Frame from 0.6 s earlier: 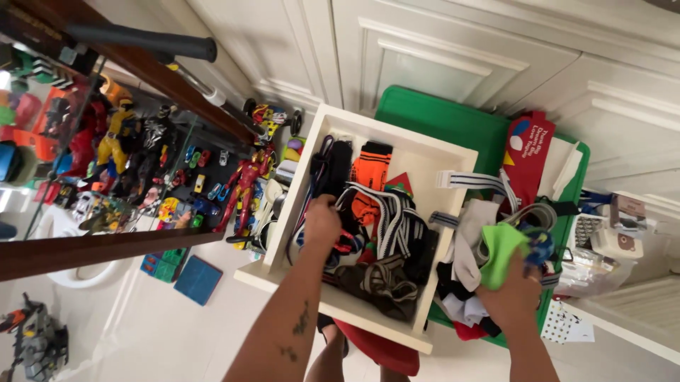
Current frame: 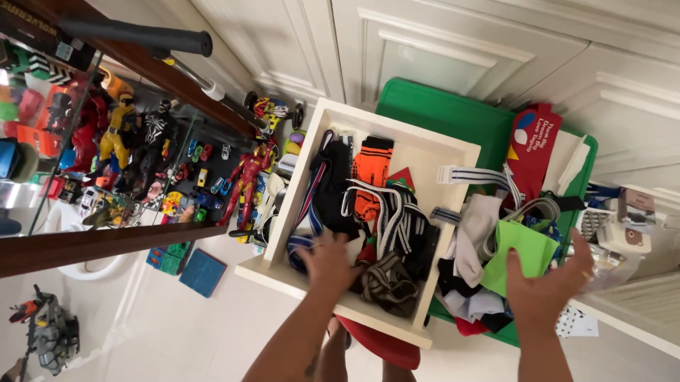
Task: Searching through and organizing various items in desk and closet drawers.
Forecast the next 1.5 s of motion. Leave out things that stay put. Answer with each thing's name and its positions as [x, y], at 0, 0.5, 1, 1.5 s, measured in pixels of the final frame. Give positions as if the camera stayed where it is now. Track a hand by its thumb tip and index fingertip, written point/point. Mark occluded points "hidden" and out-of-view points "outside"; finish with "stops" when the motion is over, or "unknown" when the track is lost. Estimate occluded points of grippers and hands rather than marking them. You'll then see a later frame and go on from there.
blue strap with white stripes: [302, 244] [339, 249] [367, 246] [481, 236]
small black fabric bundle: hidden [326, 270] [297, 241] [303, 236]
left hand: [354, 266]/[343, 239] [345, 249]/[347, 245] [307, 228]/[322, 221] [303, 236]/[313, 220]
right hand: [511, 253]/[572, 237] [358, 293]/[377, 232] [371, 247]/[370, 242] [555, 228]/[542, 224]

